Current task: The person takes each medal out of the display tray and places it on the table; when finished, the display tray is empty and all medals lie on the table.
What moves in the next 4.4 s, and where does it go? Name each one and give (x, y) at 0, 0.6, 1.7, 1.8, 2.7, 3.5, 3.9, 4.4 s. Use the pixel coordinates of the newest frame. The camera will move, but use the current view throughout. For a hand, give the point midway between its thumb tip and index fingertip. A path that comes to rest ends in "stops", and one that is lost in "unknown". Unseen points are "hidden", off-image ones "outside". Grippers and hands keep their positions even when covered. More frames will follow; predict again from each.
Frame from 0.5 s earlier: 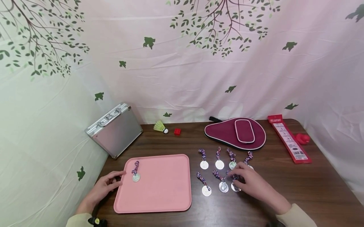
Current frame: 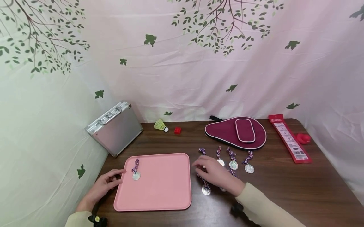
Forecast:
silver medal with striped ribbon: (136, 176) (136, 176) (137, 173) (137, 173) (149, 181) (197, 177) (228, 178) (251, 184)
right hand: (197, 170) (151, 177) (137, 180) (138, 180) (148, 185) (197, 181) (229, 181) (251, 188)

